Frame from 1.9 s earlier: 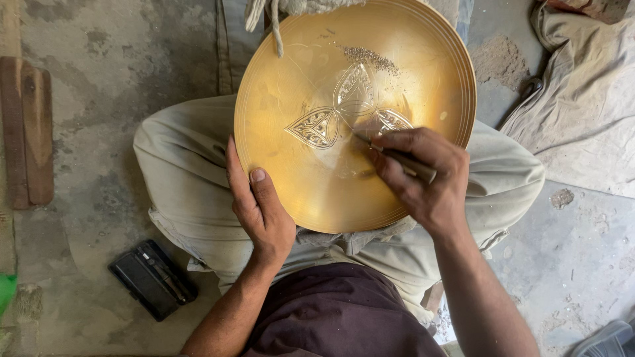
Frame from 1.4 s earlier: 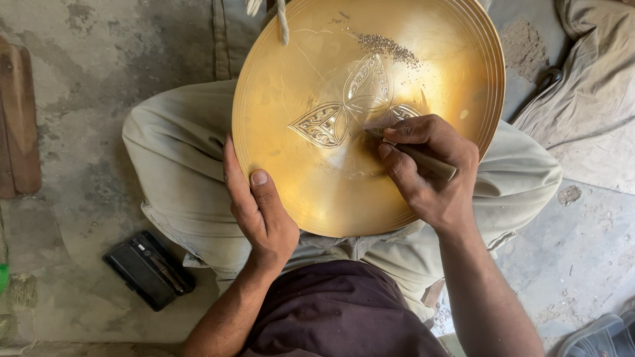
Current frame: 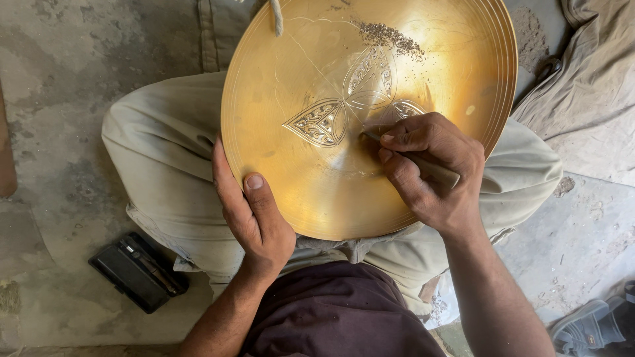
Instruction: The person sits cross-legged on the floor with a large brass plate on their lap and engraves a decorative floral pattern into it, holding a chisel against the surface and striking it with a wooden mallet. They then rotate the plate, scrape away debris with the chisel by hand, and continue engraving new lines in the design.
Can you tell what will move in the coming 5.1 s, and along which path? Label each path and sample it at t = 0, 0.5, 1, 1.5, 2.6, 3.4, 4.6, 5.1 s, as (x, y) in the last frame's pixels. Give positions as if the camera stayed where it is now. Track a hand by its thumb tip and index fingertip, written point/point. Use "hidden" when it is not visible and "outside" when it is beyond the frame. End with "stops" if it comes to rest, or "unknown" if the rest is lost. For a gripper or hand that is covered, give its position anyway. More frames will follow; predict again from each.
slim engraving chisel: (415, 159) (415, 163) (410, 178) (408, 181) (401, 205) (426, 183) (410, 194) (401, 207)
right hand: (388, 152)/(389, 145) (391, 156)/(392, 149) (389, 172)/(387, 165) (388, 179)/(389, 172) (381, 206)/(376, 199) (411, 173)/(411, 166) (396, 187)/(396, 179) (384, 197)/(388, 193)

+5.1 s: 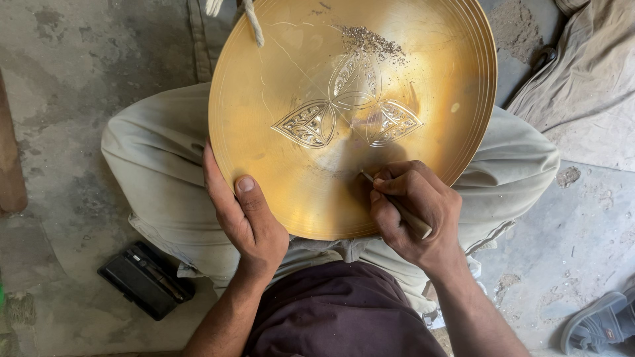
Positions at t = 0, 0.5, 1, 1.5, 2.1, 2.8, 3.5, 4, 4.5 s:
round engraved brass plate: (352, 104) (355, 103) (357, 102) (365, 101) (367, 100) (367, 99) (368, 100) (361, 101) (351, 105)
slim engraving chisel: (397, 204) (388, 214) (386, 216) (395, 169) (383, 167) (382, 173) (392, 189) (491, 183) (516, 200)
left hand: (245, 179)/(215, 143) (246, 179)/(217, 142) (247, 179)/(218, 136) (251, 174)/(226, 132) (255, 174)/(229, 133) (255, 175)/(230, 133) (255, 173)/(229, 133) (252, 171)/(223, 130) (222, 55)/(226, 43)
right hand: (380, 195)/(384, 192) (369, 208)/(373, 198) (367, 211)/(368, 201) (383, 167)/(379, 157) (365, 165)/(365, 155) (367, 177)/(367, 169) (381, 192)/(375, 185) (474, 174)/(473, 177) (509, 183)/(505, 184)

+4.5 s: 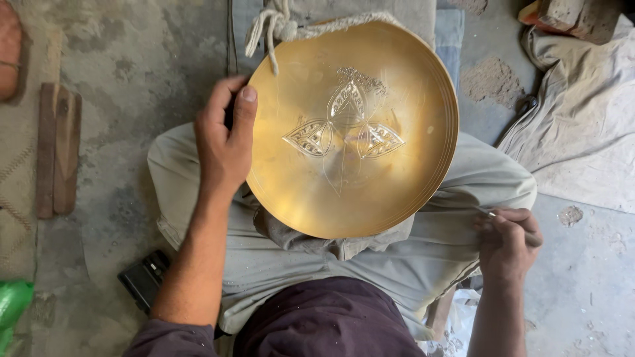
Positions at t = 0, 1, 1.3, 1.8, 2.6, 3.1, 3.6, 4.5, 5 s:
round engraved brass plate: (350, 129) (359, 130) (366, 128) (362, 129) (365, 128) (366, 127) stops
slim engraving chisel: (511, 228) (472, 217) (394, 186) (390, 190) (393, 202) (391, 212) (397, 216) (392, 232) (390, 236)
left hand: (251, 86)/(254, 80) (276, 177)/(274, 167) (281, 179)/(280, 173) (277, 182)/(276, 178) (281, 184)/(281, 176) stops
right hand: (503, 211)/(499, 212) (465, 213)/(460, 203) (378, 185)/(376, 172) (375, 190)/(376, 179) (383, 204)/(380, 196) (380, 214)/(379, 207) (379, 216)/(381, 210) (372, 232)/(379, 228) (374, 239)/(383, 237)

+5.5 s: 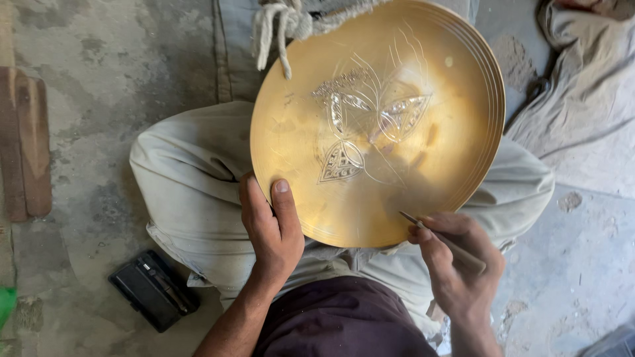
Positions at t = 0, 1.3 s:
round engraved brass plate: (377, 123) (360, 123)
slim engraving chisel: (444, 241) (417, 237)
right hand: (427, 233)/(428, 226) (404, 222)/(411, 222)

